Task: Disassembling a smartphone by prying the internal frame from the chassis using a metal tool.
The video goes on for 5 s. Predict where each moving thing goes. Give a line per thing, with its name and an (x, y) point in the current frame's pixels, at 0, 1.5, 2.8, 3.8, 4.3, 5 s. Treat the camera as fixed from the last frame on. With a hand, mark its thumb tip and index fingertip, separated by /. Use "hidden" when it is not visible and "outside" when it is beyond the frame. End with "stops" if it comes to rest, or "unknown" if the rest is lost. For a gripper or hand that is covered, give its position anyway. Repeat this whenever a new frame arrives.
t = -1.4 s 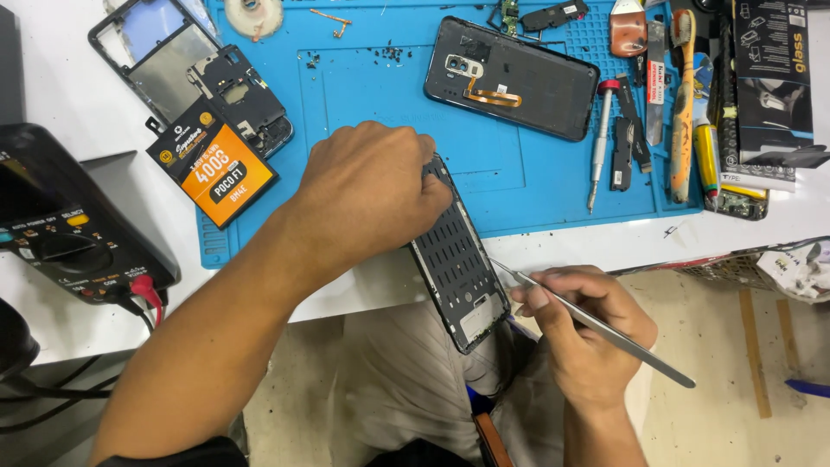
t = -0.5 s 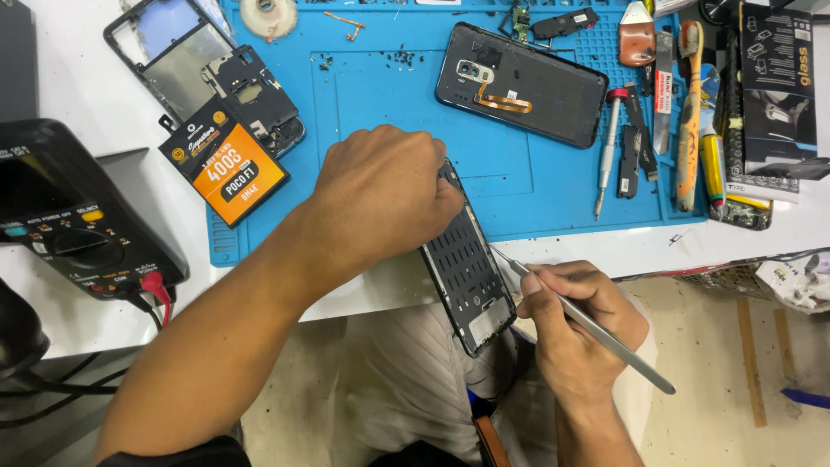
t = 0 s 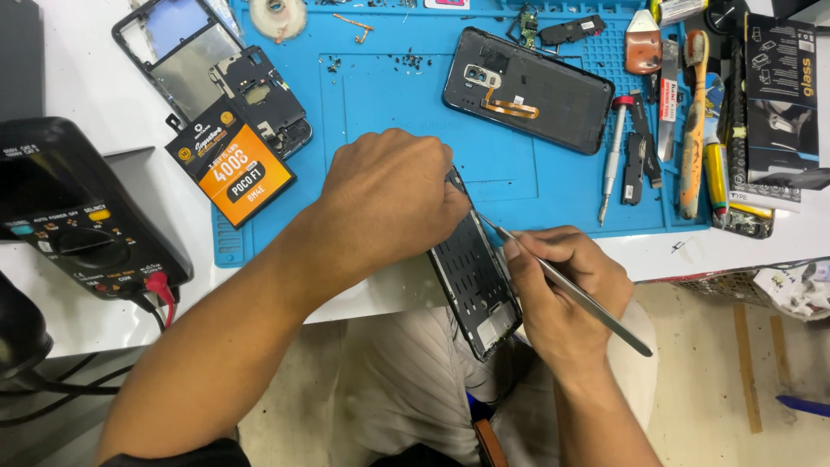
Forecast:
long metal tweezers: (563, 283) (577, 282) (571, 310) (560, 307) (560, 310) (578, 301)
left hand: (430, 188)/(415, 201) (436, 190)/(419, 200) (441, 196)/(437, 176) (440, 198)/(435, 179) stops
right hand: (515, 241)/(522, 246) (519, 240)/(523, 241) (519, 260)/(529, 265) (509, 254)/(522, 260) (503, 256)/(514, 265) (524, 258)/(530, 267)

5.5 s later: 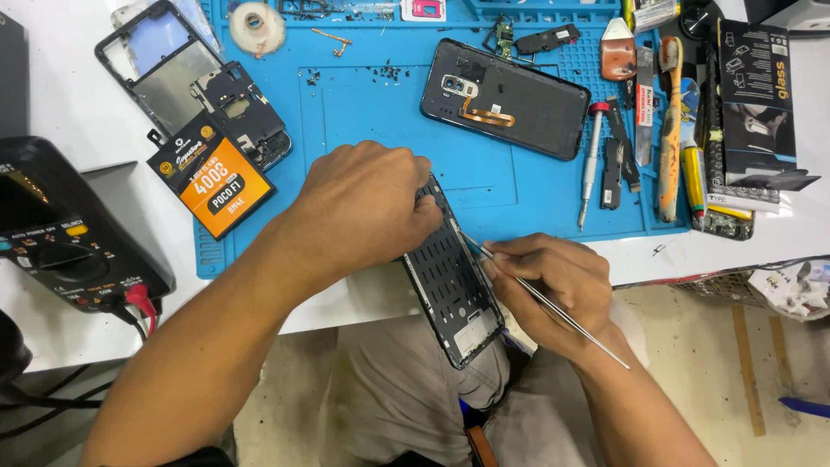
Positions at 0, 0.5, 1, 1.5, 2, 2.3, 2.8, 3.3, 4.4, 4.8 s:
long metal tweezers: (546, 301) (555, 300) (545, 303) (546, 308) (543, 310) (532, 310) (535, 321) (542, 340) (544, 336) (551, 351)
left hand: (423, 206)/(415, 187) (423, 208)/(415, 187) (426, 207)/(417, 186) (425, 205)/(415, 181) (424, 200)/(420, 176) (424, 204)/(420, 172) (429, 203)/(422, 173) (425, 203)/(420, 171) (427, 198)/(399, 208) (425, 200)/(401, 210)
right hand: (487, 259)/(498, 274) (494, 257)/(505, 271) (483, 255)/(494, 271) (491, 261)/(498, 273) (489, 255)/(506, 269) (480, 246)/(498, 265) (489, 264)/(502, 275) (494, 279)/(502, 287) (495, 281)/(498, 280) (497, 292)/(507, 297)

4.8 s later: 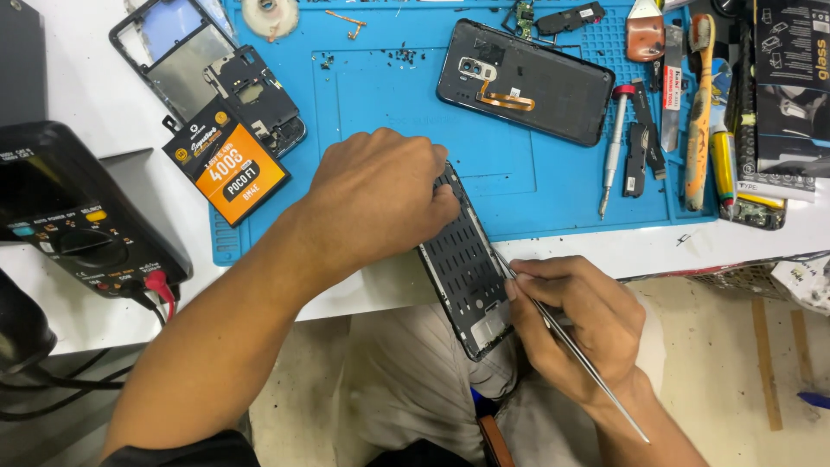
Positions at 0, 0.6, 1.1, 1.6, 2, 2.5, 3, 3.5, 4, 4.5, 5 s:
long metal tweezers: (571, 345) (556, 340) (549, 311) (545, 317) (541, 314) (528, 295) (552, 334) (545, 309) (538, 298) (550, 293) (565, 293)
left hand: (440, 189)/(415, 200) (440, 190)/(417, 201) (438, 189)/(414, 203) (437, 192)/(412, 206) (438, 192)/(412, 203) (437, 191)/(417, 202) (441, 193)/(414, 197) (443, 194)/(417, 195) (444, 193)/(422, 190) (448, 194)/(436, 168) (444, 184)/(414, 187)
right hand: (514, 284)/(524, 289) (506, 270)/(511, 279) (495, 247)/(505, 256) (489, 254)/(499, 260) (488, 249)/(498, 258) (483, 235)/(493, 246) (506, 257)/(515, 275) (501, 242)/(512, 260) (492, 232)/(502, 243) (498, 236)/(508, 239) (504, 231)/(510, 234)

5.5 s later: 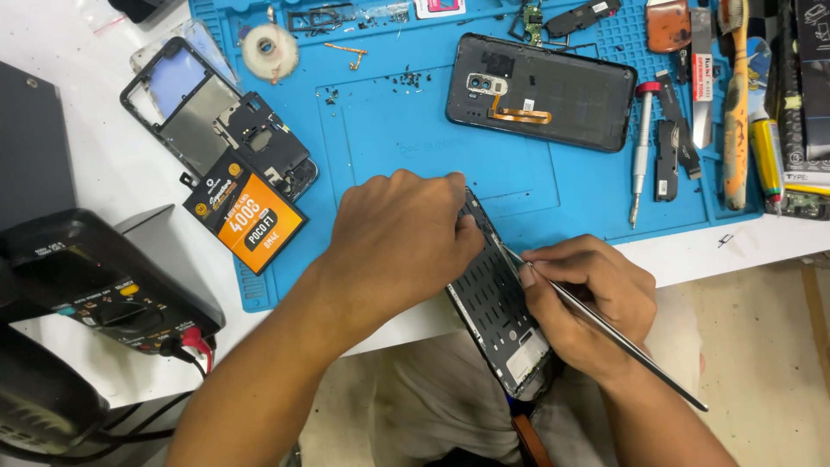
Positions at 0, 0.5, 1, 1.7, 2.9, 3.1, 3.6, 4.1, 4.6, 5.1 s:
long metal tweezers: (604, 328) (587, 310) (609, 320) (584, 319) (586, 312) (607, 320) (594, 322) (612, 306) (587, 323) (566, 303)
right hand: (527, 263)/(535, 271) (516, 255)/(524, 259) (524, 261)/(532, 272) (512, 259)/(521, 257) (514, 255)/(522, 256) (524, 257)/(537, 263) (517, 259)/(527, 267) (520, 252)/(534, 253) (516, 261)/(522, 264) (499, 239)/(506, 245)

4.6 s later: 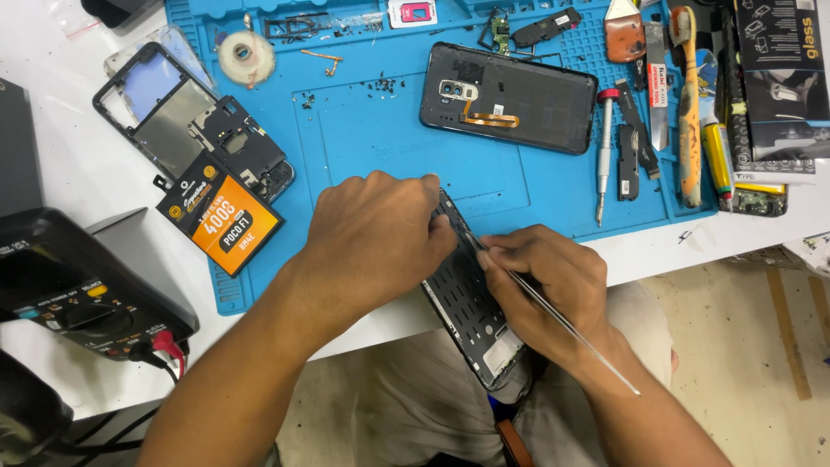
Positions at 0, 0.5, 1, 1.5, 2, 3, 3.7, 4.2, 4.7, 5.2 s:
long metal tweezers: (554, 313) (534, 294) (557, 277) (536, 281) (521, 266) (554, 216) (635, 244) (657, 240) (754, 309) (711, 278)
left hand: (435, 218)/(411, 224) (431, 220)/(411, 228) (434, 221)/(410, 226) (435, 223)/(414, 227) (432, 223)/(413, 224) (442, 226)/(422, 212) (443, 227)/(434, 188) (445, 226)/(434, 190) (438, 223)/(413, 224) (451, 217)/(451, 173)
right hand: (486, 256)/(492, 258) (470, 235)/(476, 241) (478, 224)/(483, 230) (464, 226)/(474, 237) (461, 214)/(467, 222) (457, 203)/(465, 197) (540, 217)/(521, 214) (587, 226)/(541, 220) (730, 316)/(653, 324) (637, 296)/(620, 308)

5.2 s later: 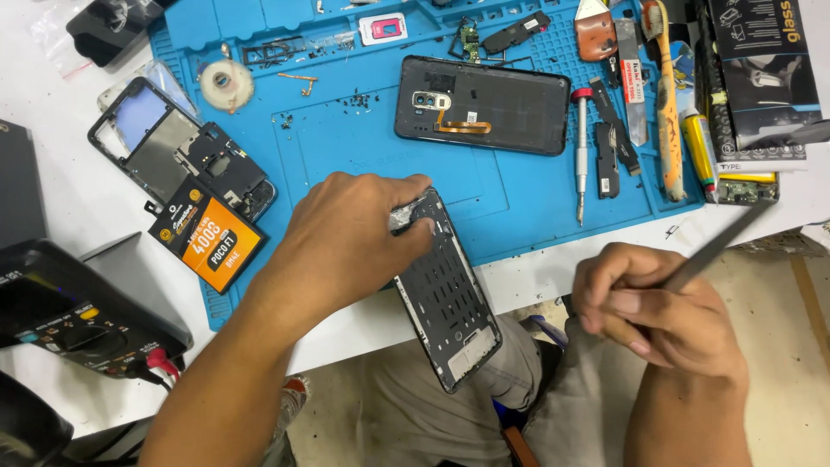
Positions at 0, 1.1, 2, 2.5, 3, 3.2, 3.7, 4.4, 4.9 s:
black smartphone internal frame: (440, 289) (490, 278) (474, 252) (472, 251) (479, 261) (474, 262) (468, 254) (441, 218) (436, 213)
long metal tweezers: (681, 275) (607, 224) (574, 230) (701, 244) (624, 294) (621, 296) (583, 321) (563, 312) (553, 312)
left hand: (425, 226)/(428, 183) (452, 208)/(464, 117) (541, 312)/(511, 179) (515, 290)/(501, 173) (527, 304)/(508, 189) (524, 301)/(501, 185) (518, 296)/(483, 180) (498, 256)/(478, 203) (491, 251)/(473, 220)
right hand: (610, 296)/(593, 309) (549, 253)/(550, 252) (519, 255)/(523, 261) (660, 229)/(606, 252) (550, 257)/(565, 257) (542, 255)/(565, 262) (538, 258)/(549, 276) (527, 263)/(538, 274) (527, 256)/(528, 276)

